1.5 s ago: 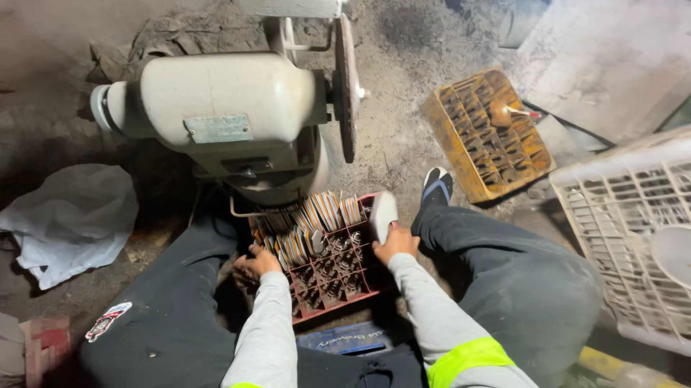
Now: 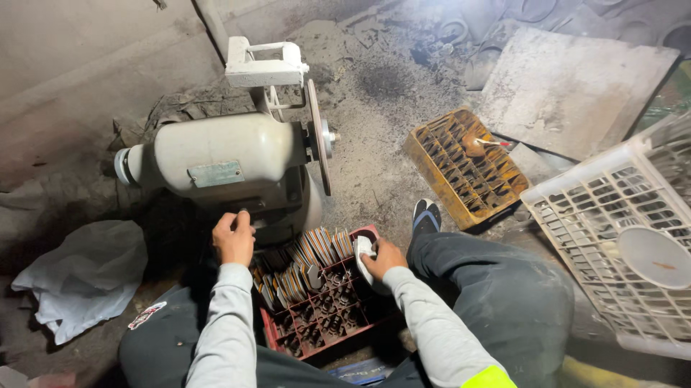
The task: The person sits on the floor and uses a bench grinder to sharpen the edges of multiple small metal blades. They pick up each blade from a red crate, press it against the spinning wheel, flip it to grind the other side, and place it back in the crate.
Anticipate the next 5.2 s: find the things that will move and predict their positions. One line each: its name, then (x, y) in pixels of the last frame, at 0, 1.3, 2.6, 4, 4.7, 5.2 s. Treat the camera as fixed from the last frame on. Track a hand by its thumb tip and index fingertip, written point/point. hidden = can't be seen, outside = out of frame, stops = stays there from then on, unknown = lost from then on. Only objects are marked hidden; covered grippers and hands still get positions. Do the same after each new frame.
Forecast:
curved gray metal blade: (364, 257) (372, 208) (335, 198) (346, 219) (330, 180) (357, 219)
left hand: (245, 210)/(249, 221) (371, 261)/(354, 228) (348, 246)/(344, 223) (351, 261)/(341, 234) (340, 210)/(339, 196) (357, 263)/(347, 235)
right hand: (361, 254)/(375, 248) (369, 230)/(373, 198) (354, 216)/(340, 188) (358, 233)/(343, 216) (347, 184)/(333, 159) (373, 229)/(353, 213)

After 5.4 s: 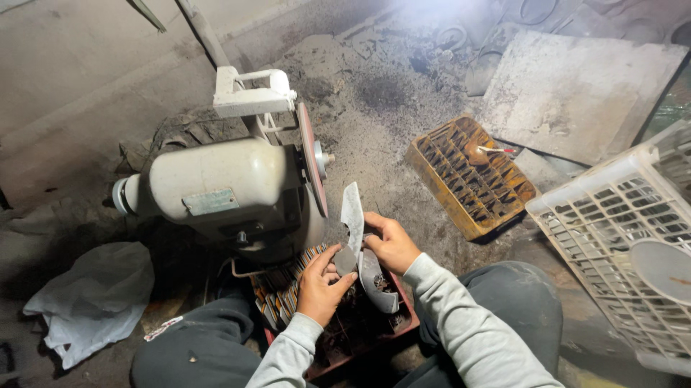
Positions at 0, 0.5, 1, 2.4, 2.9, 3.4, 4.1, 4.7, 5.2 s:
curved gray metal blade: (352, 226) (329, 205) (360, 268) (333, 222) (345, 243) (329, 215) (337, 227) (341, 257) (333, 222)
left hand: (355, 279)/(343, 250) (337, 233)/(339, 221) (380, 314)/(363, 298) (347, 252)/(351, 239) (361, 281)/(339, 249) (343, 250)/(346, 232) (352, 265)/(348, 241) (356, 291)/(337, 257) (349, 260)/(346, 235)
right hand: (367, 243)/(349, 224) (343, 213)/(330, 184) (375, 297)/(357, 268) (347, 227)/(331, 198) (365, 239)/(350, 225) (344, 218)/(329, 192) (348, 227)/(335, 210) (364, 252)/(348, 238) (342, 222)/(330, 203)

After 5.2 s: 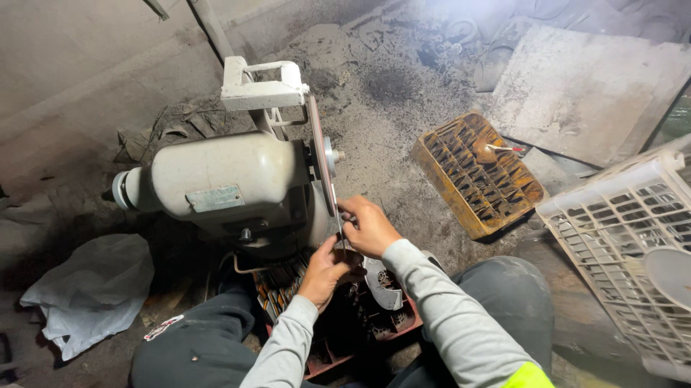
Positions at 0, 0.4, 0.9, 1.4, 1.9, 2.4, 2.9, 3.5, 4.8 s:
curved gray metal blade: (339, 221) (343, 249) (346, 236) (340, 246) (351, 270) (346, 239) (348, 244) (362, 226) (368, 259)
left hand: (354, 260)/(351, 233) (360, 286)/(349, 252) (359, 272)/(350, 242) (344, 282)/(324, 242) (322, 297)/(330, 259) (360, 277)/(350, 252) (343, 285)/(332, 248) (371, 277)/(352, 245) (345, 317)/(336, 279)
right hand: (349, 222)/(337, 201) (362, 254)/(346, 234) (361, 235)/(351, 219) (380, 240)/(358, 230) (378, 243)/(364, 255) (363, 216)/(350, 213) (378, 217)/(358, 222) (365, 235)/(371, 226) (374, 259)/(374, 252)

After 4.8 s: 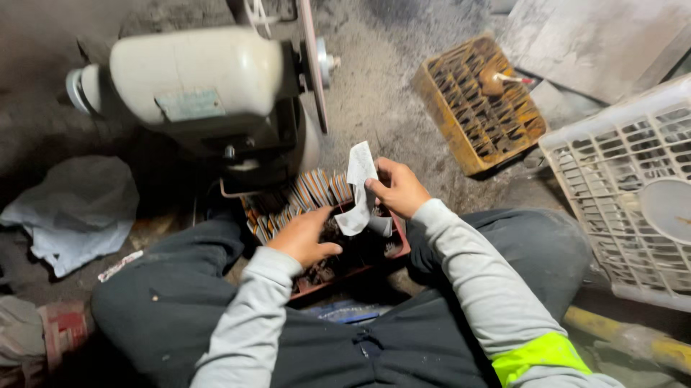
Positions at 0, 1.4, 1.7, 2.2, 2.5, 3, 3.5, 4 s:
curved gray metal blade: (361, 189) (352, 248) stops
curved orange and dark metal blade: hidden (366, 199) (351, 159) (329, 134) (340, 175) (333, 138) (331, 142) (343, 146)
left hand: (335, 246)/(326, 209) (350, 218)/(356, 218) (350, 199)/(353, 191) (341, 167)/(346, 163) (350, 215)/(343, 196) (345, 180)/(350, 174) (343, 188)/(349, 181) (354, 188)/(352, 180)
right hand: (367, 190)/(367, 184) (389, 186)/(386, 174) (355, 152)/(355, 115) (344, 135)/(327, 102) (367, 177)/(347, 151) (350, 146)/(335, 114) (351, 153)/(333, 119) (363, 154)/(344, 123)

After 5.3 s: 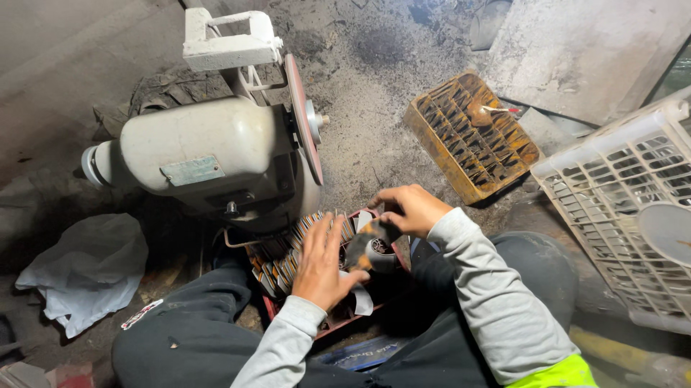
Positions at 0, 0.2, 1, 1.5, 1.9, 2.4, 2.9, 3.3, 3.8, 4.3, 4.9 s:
curved orange and dark metal blade: (363, 244) (353, 227) (324, 187) (334, 203) (323, 182) (336, 214) (328, 186) (324, 182) (358, 192) (323, 177) (342, 216)
left hand: (363, 275)/(337, 222) (362, 265)/(337, 218) (348, 228)/(346, 212) (359, 242)/(342, 220) (343, 211)/(342, 198) (348, 260)/(316, 227) (353, 225)/(344, 209) (348, 219)/(345, 207) (359, 250)/(331, 214) (338, 210)/(336, 193) (345, 257)/(331, 231)
right hand: (384, 218)/(376, 205) (367, 189)/(361, 182) (349, 196)/(324, 172) (352, 200)/(336, 184) (339, 180)/(316, 156) (363, 213)/(352, 211) (344, 185)/(328, 170) (344, 185)/(323, 165) (357, 194)/(356, 190) (338, 177)/(319, 153) (366, 208)/(347, 199)

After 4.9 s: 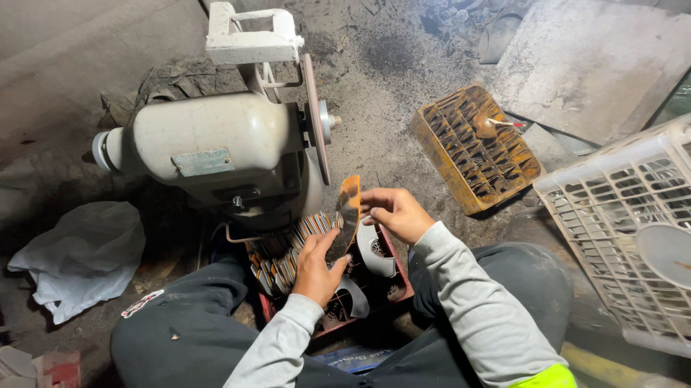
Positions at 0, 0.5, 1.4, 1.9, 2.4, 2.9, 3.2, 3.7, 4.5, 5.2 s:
curved orange and dark metal blade: (349, 218) (332, 175) (345, 183) (332, 179) (357, 200) (333, 177) (335, 188) (354, 199) (335, 187) (356, 252)
left hand: (348, 259)/(336, 233) (344, 206)/(342, 189) (354, 233)/(348, 210) (343, 220)/(344, 203) (354, 251)/(344, 222) (342, 211)/(343, 196) (351, 238)/(354, 225) (356, 252)/(346, 225) (349, 236)/(353, 222) (356, 306)/(336, 260)
right hand: (373, 212)/(354, 201) (348, 176)/(331, 150) (357, 199)/(343, 177) (348, 191)/(330, 161) (369, 207)/(354, 192) (348, 183)/(331, 154) (353, 208)/(336, 177) (371, 220)/(350, 195) (349, 207)/(333, 174) (385, 255)/(372, 236)

